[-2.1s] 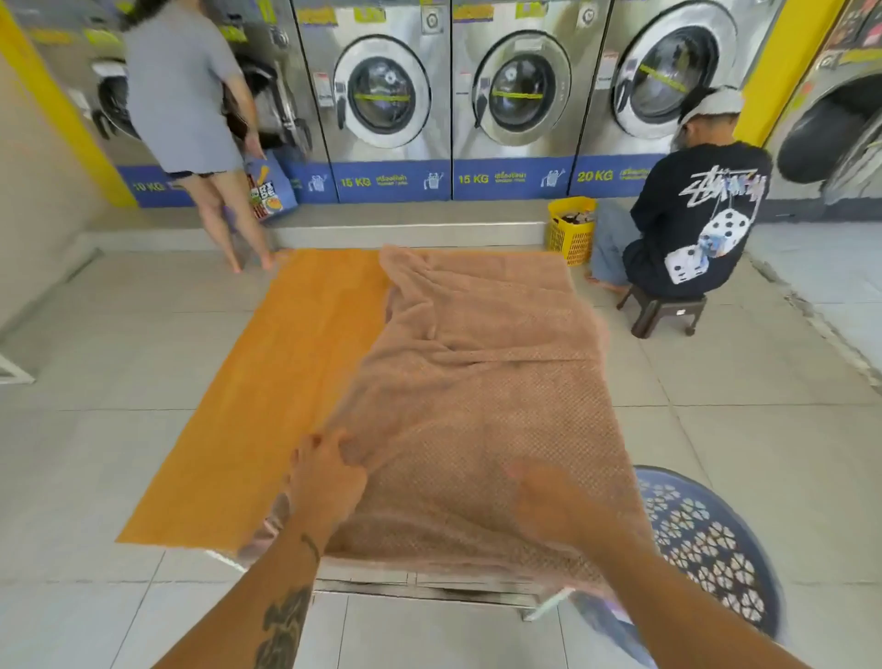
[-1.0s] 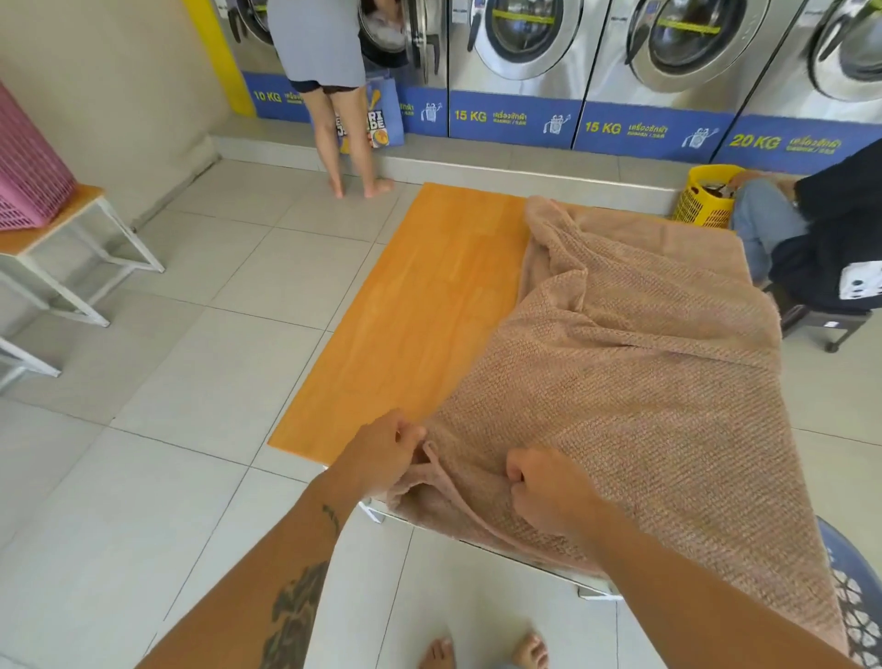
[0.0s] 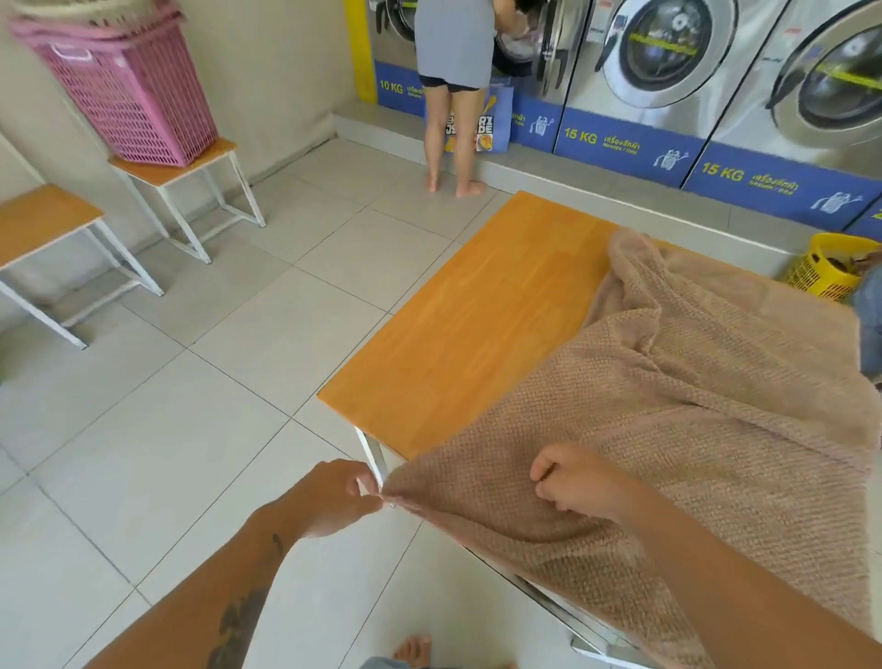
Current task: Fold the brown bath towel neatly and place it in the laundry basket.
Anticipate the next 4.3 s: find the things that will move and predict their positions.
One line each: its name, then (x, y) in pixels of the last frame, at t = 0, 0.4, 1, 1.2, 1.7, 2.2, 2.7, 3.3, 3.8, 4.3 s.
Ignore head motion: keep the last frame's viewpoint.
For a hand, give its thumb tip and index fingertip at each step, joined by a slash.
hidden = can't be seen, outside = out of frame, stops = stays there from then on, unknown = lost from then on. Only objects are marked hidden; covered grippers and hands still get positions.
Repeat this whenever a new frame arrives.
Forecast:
brown bath towel: (682, 428) (680, 418) (688, 404) (674, 393) (612, 386) (581, 370) (530, 337) (526, 308) (551, 313) (577, 271)
left hand: (372, 496)/(377, 500) (503, 325)/(524, 333) (616, 321)/(602, 328) (592, 309)/(593, 313) (505, 269)/(500, 270) (472, 327)/(492, 295) (449, 309)/(463, 316) (462, 257)/(466, 266) (519, 209)/(537, 217) (558, 225)/(589, 233)
right hand: (543, 488)/(537, 488) (566, 406)/(567, 384) (546, 367)/(567, 354) (567, 381)/(581, 363) (504, 389)/(517, 370) (400, 428)/(438, 410) (369, 378)/(412, 383) (415, 315)/(439, 314) (472, 272)/(503, 272) (537, 245)/(564, 246)

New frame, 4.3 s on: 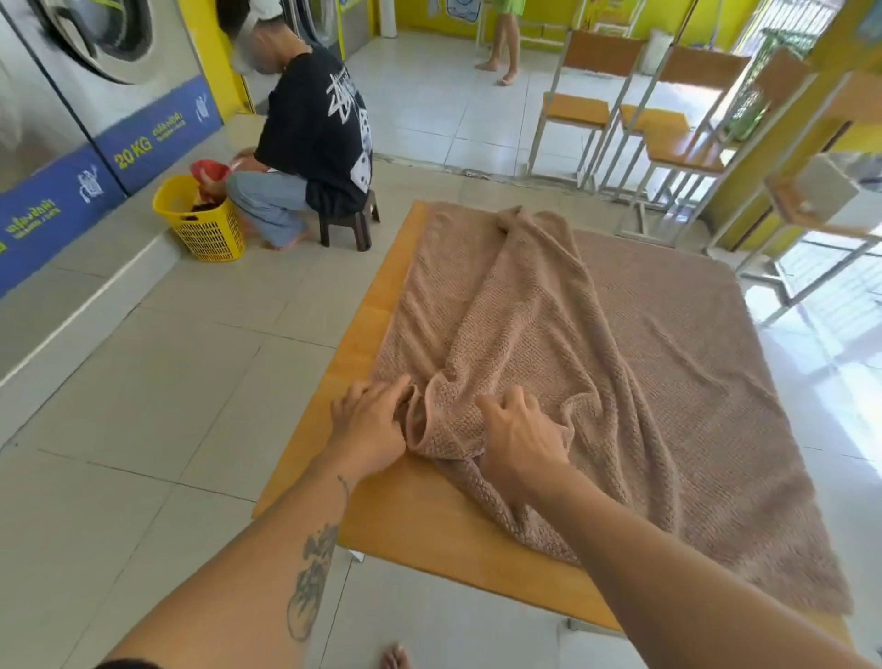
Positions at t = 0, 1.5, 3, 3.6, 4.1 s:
brown bath towel: (586, 366) (547, 376) (576, 440) (556, 435) (547, 438)
left hand: (393, 421)/(407, 376) (291, 476)/(292, 459) (365, 540)/(383, 524) (331, 520)/(333, 528) (225, 527)/(233, 521)
right hand: (497, 434)/(484, 397) (488, 470)/(462, 464) outside/(699, 643) (601, 619)/(630, 595) (499, 593)/(500, 519)

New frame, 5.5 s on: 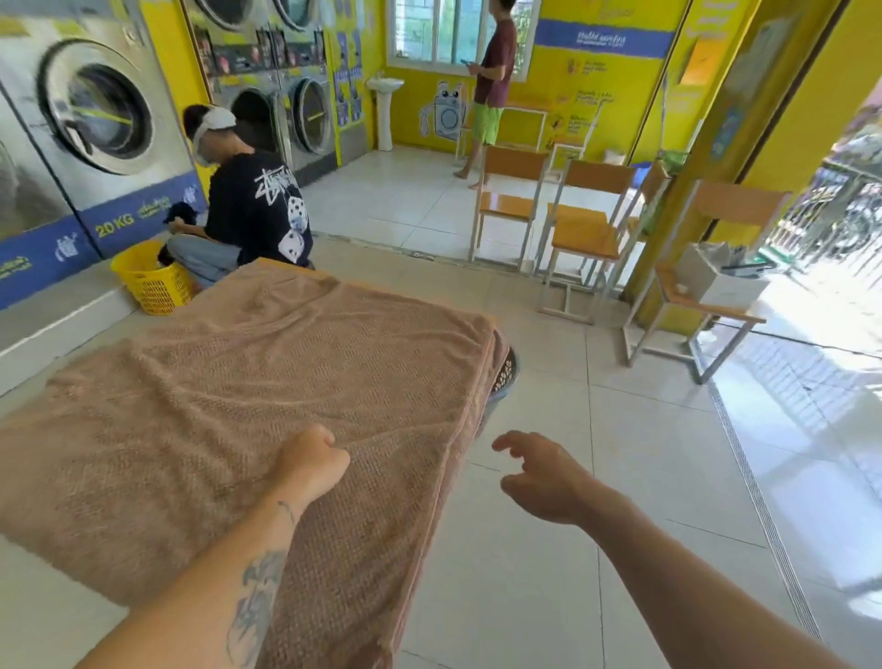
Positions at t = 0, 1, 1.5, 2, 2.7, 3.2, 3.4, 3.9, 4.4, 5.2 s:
brown bath towel: (262, 414) (385, 344) (403, 334) (423, 314) (404, 328) (356, 353) (323, 345) (273, 337) (261, 334) (267, 314)
left hand: (330, 457)/(335, 456) (487, 319)/(490, 324) (496, 328)/(502, 326) (502, 320)/(487, 318) (474, 305)/(474, 311) (381, 285)/(383, 284) (342, 274)/(345, 272) (266, 286)/(262, 275) (254, 288)/(257, 287) (269, 271)/(267, 262)
right hand: (511, 481)/(492, 444) (519, 325)/(510, 330) (497, 314)/(485, 319) (491, 306)/(486, 305) (447, 298)/(430, 304) (378, 262)/(366, 265) (340, 251)/(331, 257) (278, 266)/(269, 274) (268, 253)/(260, 252) (267, 254)/(273, 265)

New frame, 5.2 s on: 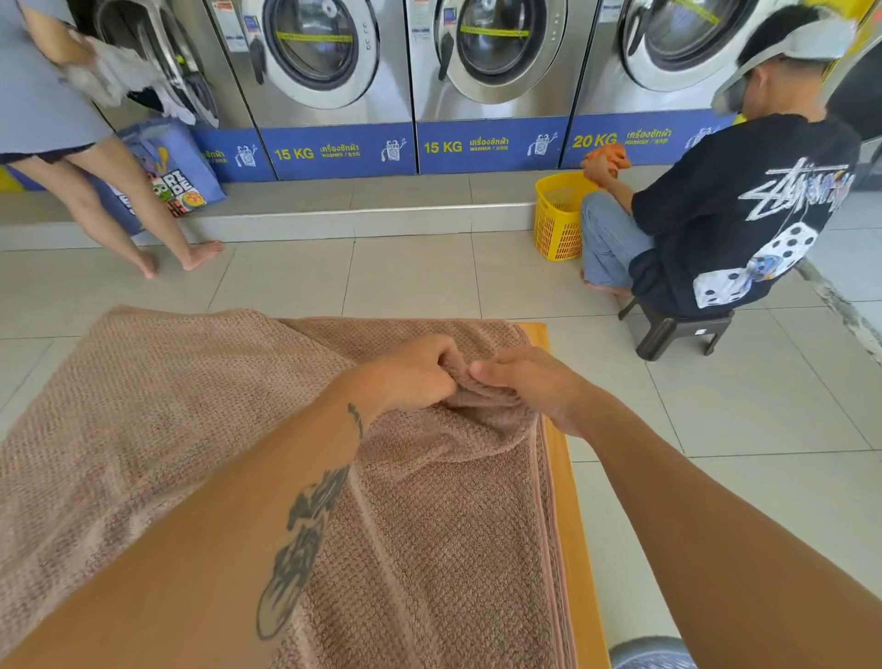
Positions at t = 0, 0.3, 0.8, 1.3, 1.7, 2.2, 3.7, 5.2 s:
brown bath towel: (317, 483) (316, 477) (317, 454) (324, 459) (287, 503) outside outside outside
left hand: (451, 393)/(463, 379) (428, 372)/(447, 338) (412, 314)/(412, 329) (401, 322)/(406, 294) (434, 467)/(456, 457) outside outside outside
right hand: (466, 372)/(468, 389) (507, 344)/(502, 358) (518, 299)/(509, 304) (528, 314)/(542, 311) (526, 439)/(538, 401) (570, 565)/(540, 557) (582, 557)/(554, 530) (6, 376)/(39, 345)

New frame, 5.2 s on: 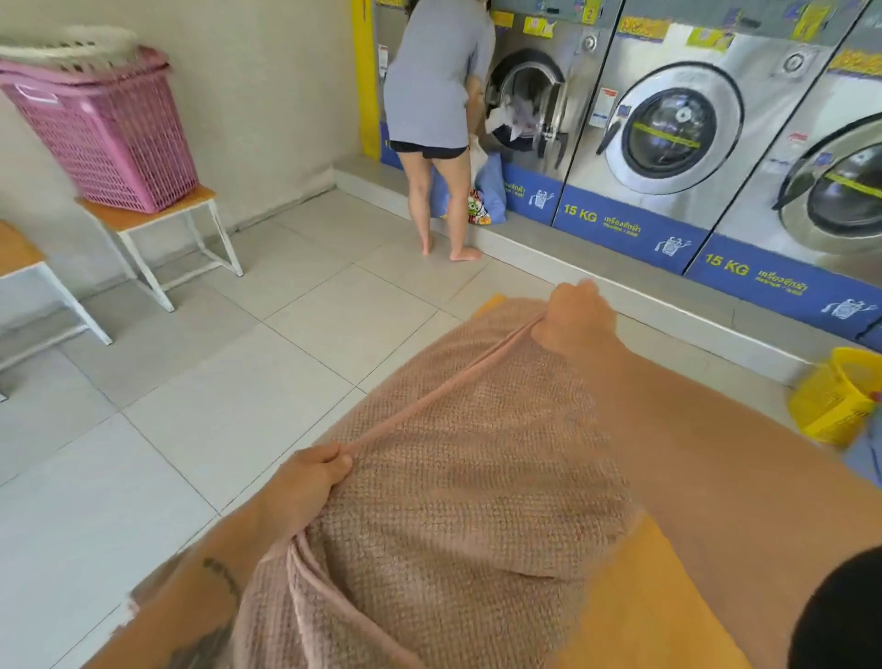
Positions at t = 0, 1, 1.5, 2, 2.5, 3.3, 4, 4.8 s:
brown bath towel: (441, 483) (410, 517) (373, 612) (314, 571) (322, 537) (406, 483) (431, 438) (431, 453)
left hand: (349, 457)/(365, 468) (285, 550)/(268, 534) (202, 641)/(226, 607) (149, 534)/(177, 508) (154, 540)/(187, 512) (336, 408)/(348, 402) (415, 374)/(414, 377) (416, 356)/(416, 367)
right hand: (551, 317)/(565, 307) (461, 470)/(445, 421) outside outside/(109, 663) outside/(286, 633) (378, 496)/(390, 458) (374, 415)/(409, 390) (369, 470)/(421, 451)

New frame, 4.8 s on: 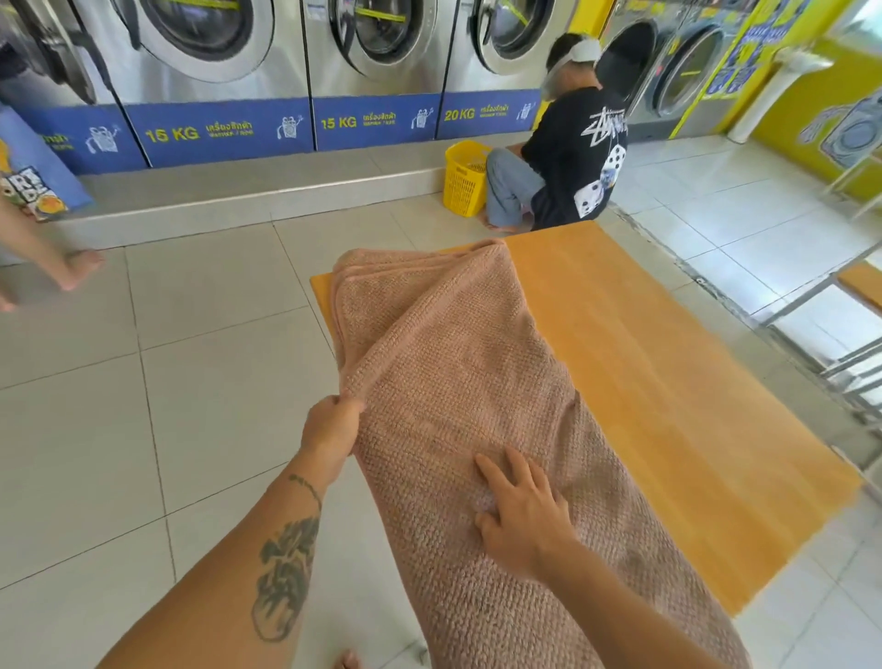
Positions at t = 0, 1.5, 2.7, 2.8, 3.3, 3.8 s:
brown bath towel: (489, 441) (469, 427) (549, 540) (544, 538) (560, 530) (625, 485)
left hand: (360, 401)/(362, 410) (351, 387)/(334, 366) outside outside outside outside/(679, 646)
right hand: (483, 508)/(482, 449) (461, 467)/(440, 414) outside/(642, 633) outside/(653, 631) (695, 662)/(658, 624) (766, 569)/(715, 521)

